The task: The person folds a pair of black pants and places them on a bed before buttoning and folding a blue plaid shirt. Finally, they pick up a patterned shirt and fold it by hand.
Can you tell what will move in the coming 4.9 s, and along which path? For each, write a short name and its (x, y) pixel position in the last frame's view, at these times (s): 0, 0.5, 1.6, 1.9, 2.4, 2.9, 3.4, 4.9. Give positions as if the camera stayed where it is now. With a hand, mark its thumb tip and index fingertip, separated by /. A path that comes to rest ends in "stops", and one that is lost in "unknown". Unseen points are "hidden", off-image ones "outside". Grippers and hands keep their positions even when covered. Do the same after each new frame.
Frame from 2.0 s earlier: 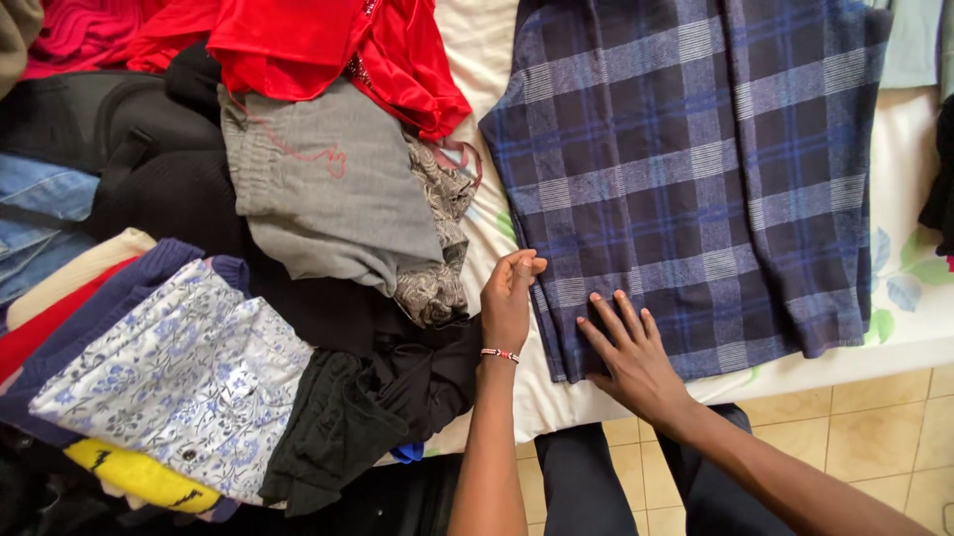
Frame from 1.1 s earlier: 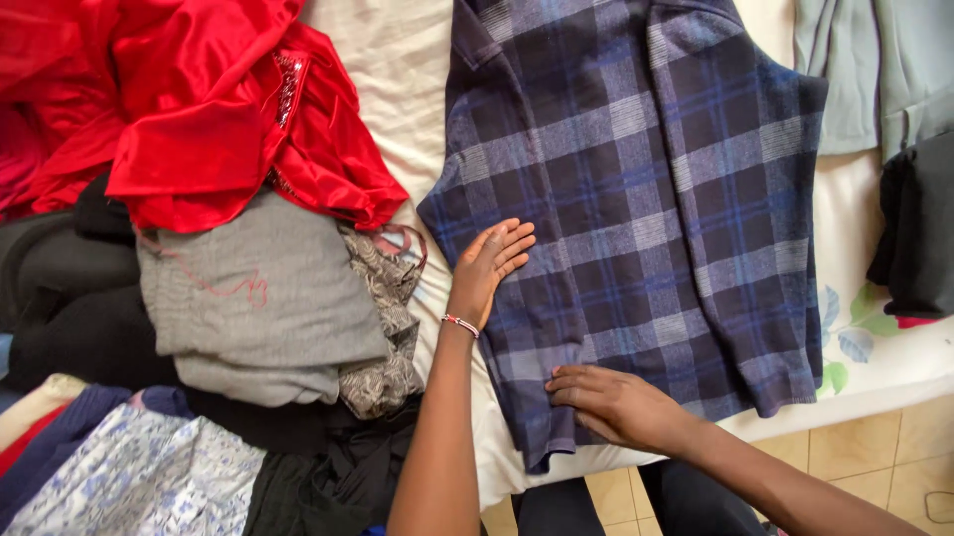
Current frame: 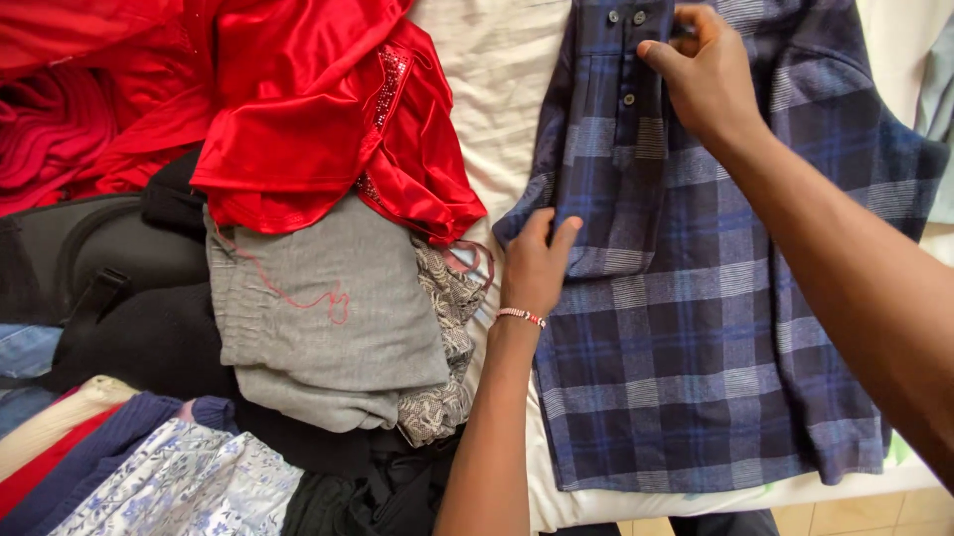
blue plaid shirt: (715, 216) (741, 238) (764, 284) (784, 303) (792, 261) (756, 226) (764, 241) (701, 251)
left hand: (574, 221)/(558, 224) (555, 246)/(541, 235) (881, 514)/(915, 462) (916, 474)/(936, 444) (896, 150)/(832, 112) outside (843, 51)/(773, 1) (533, 193)/(486, 153)
right hand: (642, 51)/(654, 25) (569, 249)/(577, 184) (911, 534)/(908, 489) outside (928, 160)/(839, 201) (882, 170)/(846, 209) (852, 164)/(848, 216) (518, 400)/(543, 405)

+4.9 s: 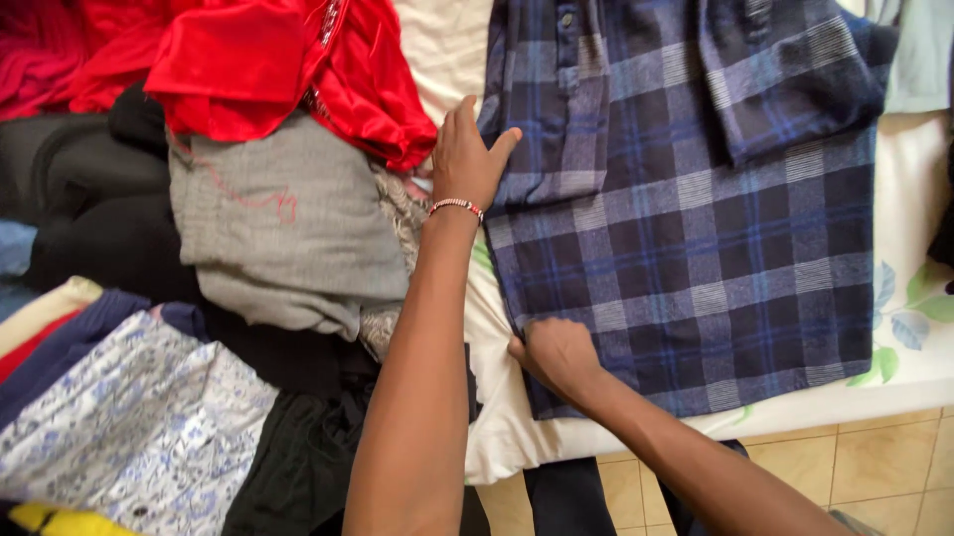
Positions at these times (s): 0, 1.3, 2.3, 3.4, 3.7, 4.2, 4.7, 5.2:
blue plaid shirt: (678, 171) (741, 174) (700, 191) (731, 176) (718, 172) (720, 172) (699, 184) (712, 177)
left hand: (513, 126)/(466, 91) (636, 70)/(605, 76) (589, 320)/(575, 307) (665, 130)/(672, 78) (676, 100)/(646, 103) (663, 65)/(623, 95) (657, 67)/(624, 91) (649, 243)/(626, 194)
right hand: (511, 340)/(537, 346) (648, 346)/(645, 341) (633, 139)/(661, 102) (622, 237)/(624, 240) (628, 241)/(643, 271) (633, 252)/(643, 265) (603, 396)/(632, 428) (672, 414)/(708, 454)

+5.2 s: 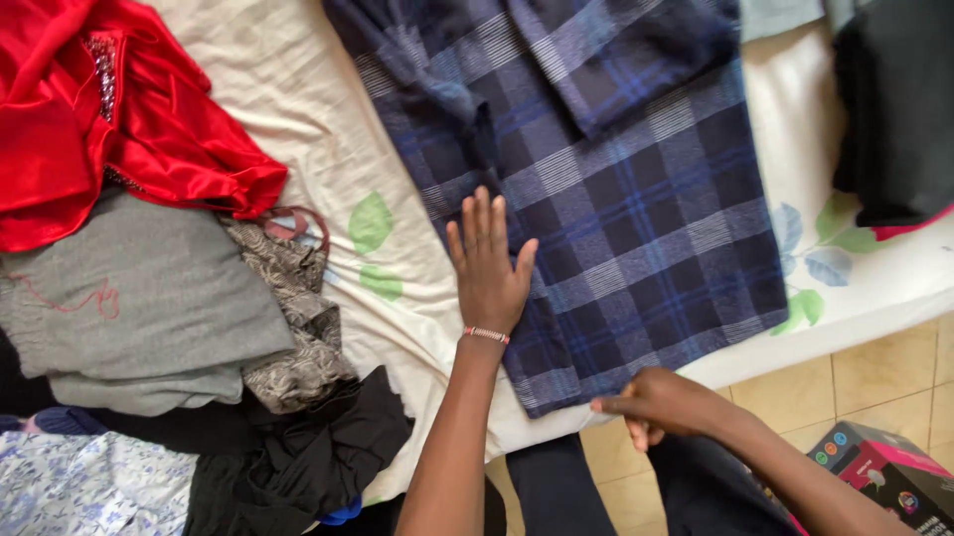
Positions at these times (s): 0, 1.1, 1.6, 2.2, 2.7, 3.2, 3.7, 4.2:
blue plaid shirt: (574, 156) (562, 114) (509, 98) (523, 131) (527, 132) (583, 143) (577, 118) (588, 126)
left hand: (531, 238)/(491, 195) outside outside (531, 44)/(526, 25) (538, 44)/outside (636, 5)/outside outside outside
right hand: (594, 400)/(638, 431) (694, 141)/(704, 69) (617, 179)/(610, 116) (649, 281)/(650, 230) (697, 297)/(700, 284) (725, 146)/(740, 112) (721, 53)/(731, 18) (709, 70)/(696, 80)

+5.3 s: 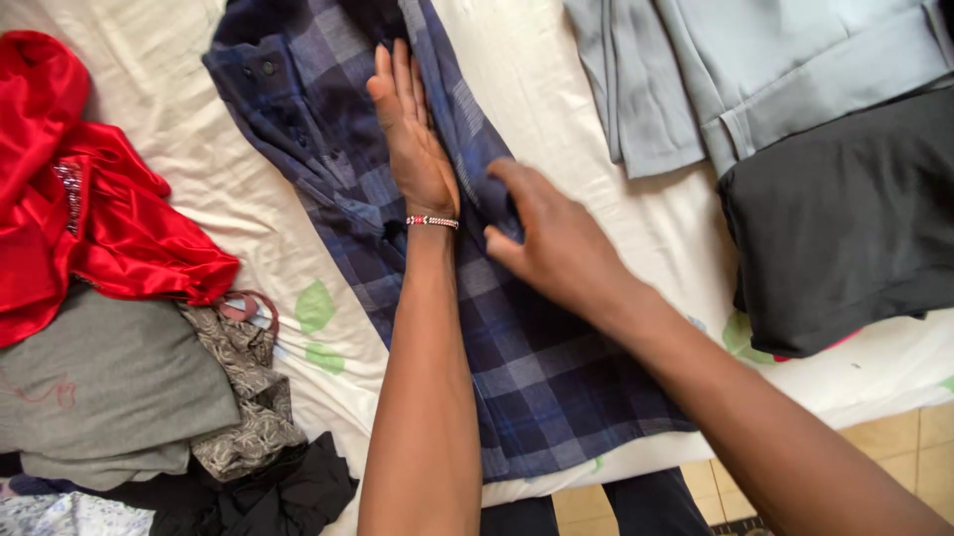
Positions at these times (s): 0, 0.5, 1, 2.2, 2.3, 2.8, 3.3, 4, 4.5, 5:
blue plaid shirt: (465, 253) (463, 265) (467, 266) (407, 267) (406, 259) (398, 238) (404, 247) (448, 263) (463, 256) (426, 272)
left hand: (381, 94)/(380, 44) (489, 154)/(460, 166) (464, 158)/(434, 156) (441, 168)/(421, 159) (455, 173)/(423, 165) (444, 159)/(435, 173) (452, 170)/(432, 179) (428, 152)/(422, 152) (431, 134)/(412, 132) (444, 354)/(445, 334)
right hand: (488, 232)/(497, 167) (498, 273)/(502, 204) (612, 411)/(606, 366) (407, 146)/(391, 81) (375, 121)/(366, 42) (355, 90)/outside (369, 105)/(357, 22) (395, 167)/(394, 111) (511, 427)/(514, 373) (514, 428)/(509, 397)

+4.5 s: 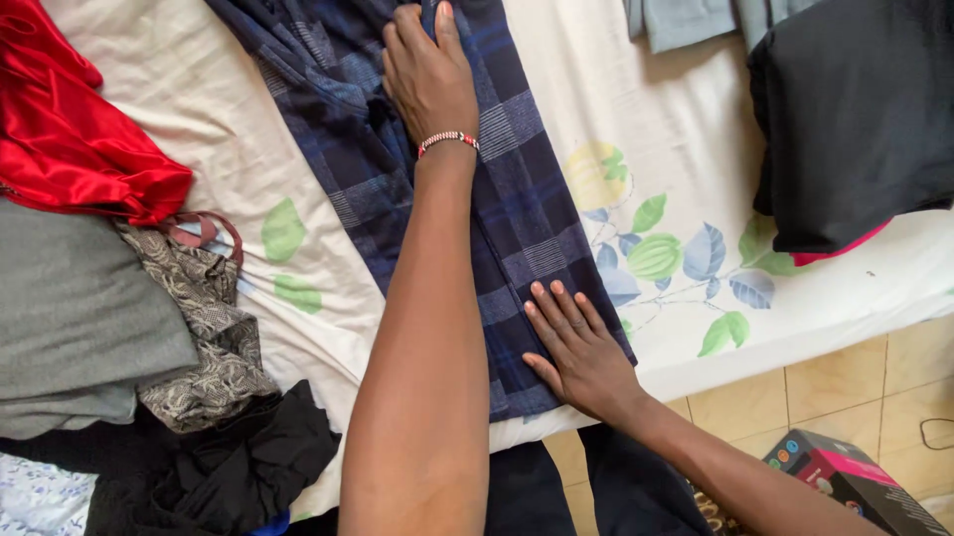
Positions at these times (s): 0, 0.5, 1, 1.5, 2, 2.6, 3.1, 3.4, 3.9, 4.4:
blue plaid shirt: (477, 164) (435, 181) (393, 150) (417, 119) (397, 125) (392, 109) (386, 121) stops
left hand: (445, 8)/(421, 7) (460, 269)/(460, 249) outside outside outside outside outside outside outside outside
right hand: (526, 354)/(529, 297) (536, 349)/(530, 318) outside outside outside outside outside outside outside outside

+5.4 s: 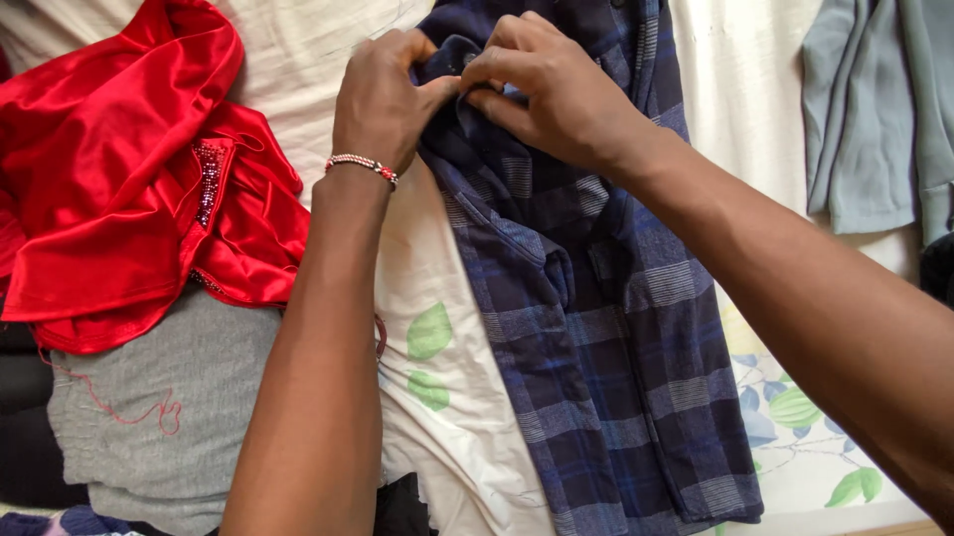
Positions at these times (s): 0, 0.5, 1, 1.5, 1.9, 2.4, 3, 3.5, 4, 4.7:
blue plaid shirt: (581, 253) (570, 241) (577, 251) (579, 251) (579, 249) (578, 247) (581, 249) (575, 270) (575, 286) (575, 286)
left hand: (453, 81)/(425, 58) (452, 74)/(453, 75) (446, 71)/(455, 80) (462, 86)/(458, 78) (452, 65)/(463, 73) (469, 87)/(473, 74) (422, 34)/(394, 33) (472, 147)/(392, 120) (591, 368)/(537, 325) (572, 527)/(581, 481)
right hand: (475, 97)/(470, 79) (472, 80)/(473, 66) (461, 88)/(459, 65) (469, 79)/(472, 67) (465, 60)/(467, 49) (467, 61)/(465, 52) (447, 230)/(460, 162) (461, 236)/(475, 171) (619, 389)/(645, 326) (724, 522)/(679, 476)

